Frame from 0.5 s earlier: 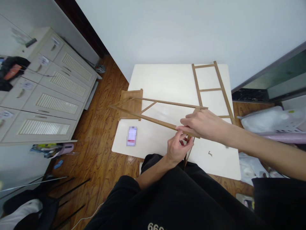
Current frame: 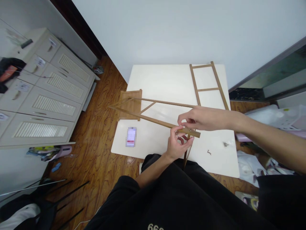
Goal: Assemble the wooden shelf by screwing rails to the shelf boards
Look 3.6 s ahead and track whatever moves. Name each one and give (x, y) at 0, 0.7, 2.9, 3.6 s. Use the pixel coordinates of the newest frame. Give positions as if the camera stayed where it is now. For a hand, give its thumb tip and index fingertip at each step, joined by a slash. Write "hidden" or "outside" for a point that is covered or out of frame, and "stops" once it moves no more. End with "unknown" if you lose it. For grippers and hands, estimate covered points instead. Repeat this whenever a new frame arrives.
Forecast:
wooden shelf board: (189, 140) (189, 141) (187, 132) (189, 133)
small metal hex key: (184, 125) (183, 125) hidden (194, 126)
left hand: (194, 138)/(182, 128) (175, 129)/(186, 125) (172, 131)/(181, 133) (188, 143)/(188, 128)

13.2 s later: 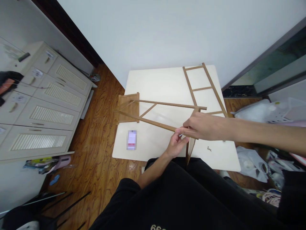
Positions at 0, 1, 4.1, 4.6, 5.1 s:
wooden ladder-shaped side rail frame: (151, 113) (151, 113) (144, 115) stops
wooden shelf board: (191, 142) (191, 147) (188, 145) (189, 145) (187, 147)
left hand: (188, 138)/(188, 130) (189, 138)/(188, 134) (182, 126)/(183, 119) (182, 126)/(186, 120) (183, 125)/(186, 123)

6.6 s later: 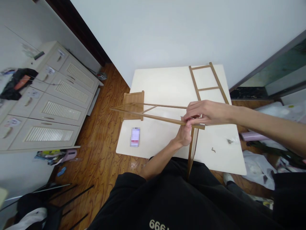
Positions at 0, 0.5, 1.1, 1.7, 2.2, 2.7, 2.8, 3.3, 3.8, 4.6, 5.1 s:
wooden ladder-shaped side rail frame: (153, 111) (154, 111) (157, 109) (161, 106) (166, 105) (166, 107) (166, 108) (165, 108) (164, 107) (166, 108) (169, 106)
left hand: (189, 122)/(199, 119) (189, 122)/(197, 117) (194, 115)/(197, 113) (199, 109)/(201, 113) (205, 124)/(200, 117) (205, 124)/(199, 118) (204, 124)/(199, 118) (204, 124)/(199, 119) (205, 123)/(198, 118) (206, 124)/(200, 118) (208, 122)/(203, 117)
right hand: (189, 124)/(183, 122) (184, 124)/(186, 123) (188, 110)/(195, 116) (202, 108)/(204, 114) (205, 112)/(201, 117) (206, 115)/(209, 119) (205, 115)/(211, 119) (200, 116)/(209, 118) (216, 114)/(207, 115) (196, 113)/(203, 117) (199, 111)/(197, 113)

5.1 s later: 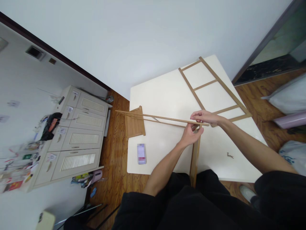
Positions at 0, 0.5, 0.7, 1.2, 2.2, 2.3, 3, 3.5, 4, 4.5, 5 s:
wooden ladder-shaped side rail frame: (159, 119) (161, 104) (162, 103) (159, 106) (173, 108) stops
wooden shelf board: (195, 155) (184, 143) (183, 144) (186, 132) (156, 155) stops
left hand: (204, 128)/(199, 122) (201, 116)/(201, 113) (202, 116)/(200, 111) (191, 134)/(186, 125) (189, 148)/(191, 138) (189, 148)/(190, 137) (190, 147)/(190, 138) (190, 147)/(191, 139) (190, 147)/(191, 139) (190, 147)/(191, 139) (190, 147)/(190, 133)
right hand: (191, 119)/(192, 120) (191, 108)/(192, 109) (192, 107)/(193, 109) (186, 113)/(189, 112) (194, 140)/(189, 137) (195, 143)/(189, 138) (194, 143)/(190, 141) (191, 142)/(198, 152) (200, 152)/(193, 145) (195, 145)/(195, 147) (189, 136)/(196, 145)

